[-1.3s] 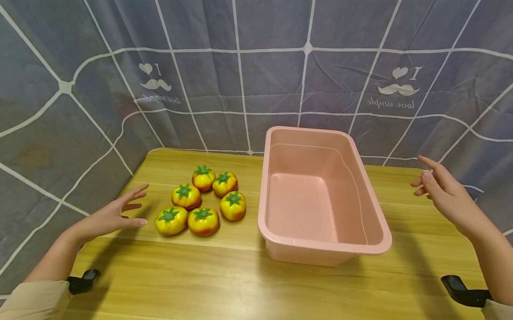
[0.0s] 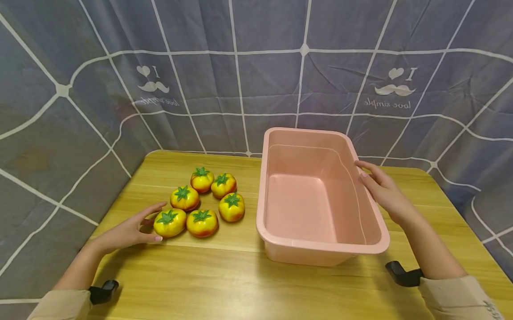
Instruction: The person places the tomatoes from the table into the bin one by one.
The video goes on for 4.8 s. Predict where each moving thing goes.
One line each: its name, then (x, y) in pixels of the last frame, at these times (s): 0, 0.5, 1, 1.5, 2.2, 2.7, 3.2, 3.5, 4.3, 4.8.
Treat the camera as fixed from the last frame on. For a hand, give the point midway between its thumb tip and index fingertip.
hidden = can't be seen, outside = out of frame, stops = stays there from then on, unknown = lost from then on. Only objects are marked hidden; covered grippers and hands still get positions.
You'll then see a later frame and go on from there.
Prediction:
yellow-red tomato: (170, 222) (170, 222) (170, 222) (168, 212) (176, 189) (187, 175) (203, 162) (217, 158) (249, 153) (263, 151)
left hand: (160, 220) (165, 222) (165, 222) (162, 212) (171, 189) (182, 176) (197, 163) (212, 158) (244, 153) (258, 151)

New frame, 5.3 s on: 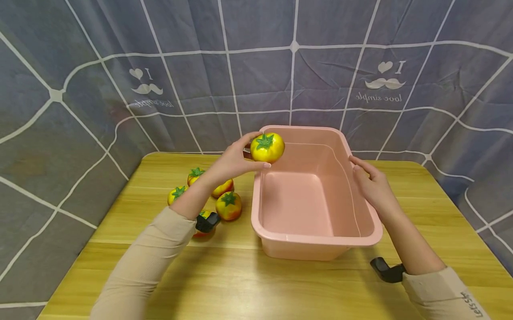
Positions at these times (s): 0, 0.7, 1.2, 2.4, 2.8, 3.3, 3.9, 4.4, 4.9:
yellow-red tomato: (268, 148) (295, 154) (304, 178) (283, 175) stops
left hand: (263, 150) (292, 156) (301, 178) (226, 155) (183, 173) (173, 188) (173, 197) (176, 197) (177, 196)

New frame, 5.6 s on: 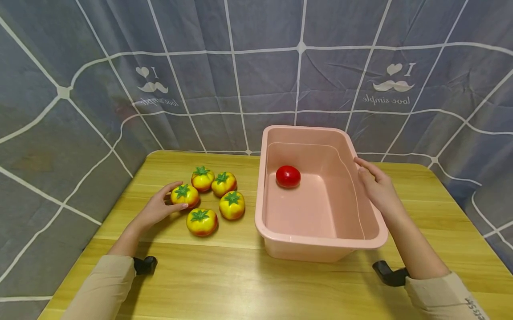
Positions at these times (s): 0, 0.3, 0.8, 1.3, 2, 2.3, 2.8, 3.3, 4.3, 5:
yellow-red tomato: (185, 196) (183, 195) (181, 191) (180, 186) (188, 177) (193, 172) (205, 166) (217, 159) (249, 155) (272, 157)
left hand: (181, 193) (180, 192) (177, 188) (177, 182) (186, 173) (191, 168) (204, 162) (216, 154) (250, 150) (272, 152)

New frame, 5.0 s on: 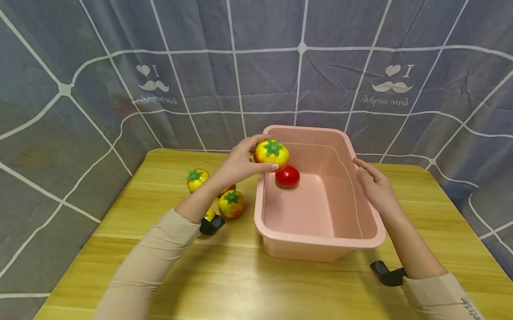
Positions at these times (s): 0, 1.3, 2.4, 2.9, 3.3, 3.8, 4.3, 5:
yellow-red tomato: (272, 156) (306, 169) (283, 193) stops
left hand: (272, 151) (308, 165) (301, 162) (265, 156) (235, 159) (203, 170) (187, 184) (185, 201)

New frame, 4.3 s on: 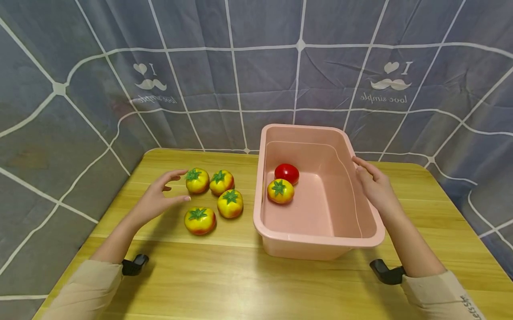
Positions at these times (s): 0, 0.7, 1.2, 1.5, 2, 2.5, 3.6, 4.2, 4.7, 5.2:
yellow-red tomato: (200, 220) (200, 220) (200, 220) (200, 220) (199, 221) (199, 221) (199, 219) (198, 205) (201, 191) (202, 182)
left hand: (185, 184) (184, 200) (186, 203) (189, 206) (192, 213) (191, 213) (192, 211) (191, 199) (192, 186) (194, 176)

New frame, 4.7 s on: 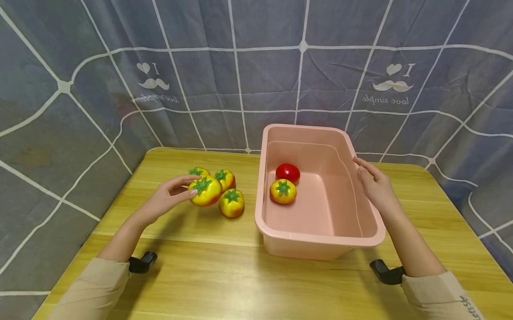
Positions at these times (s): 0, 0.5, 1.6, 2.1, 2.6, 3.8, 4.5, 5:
yellow-red tomato: (205, 190) (207, 181) (232, 162) (248, 159) (263, 157) (292, 158) (309, 159) (309, 224)
left hand: (194, 185) (197, 175) (222, 157) (238, 152) (253, 151) (284, 151) (301, 152) (297, 153)

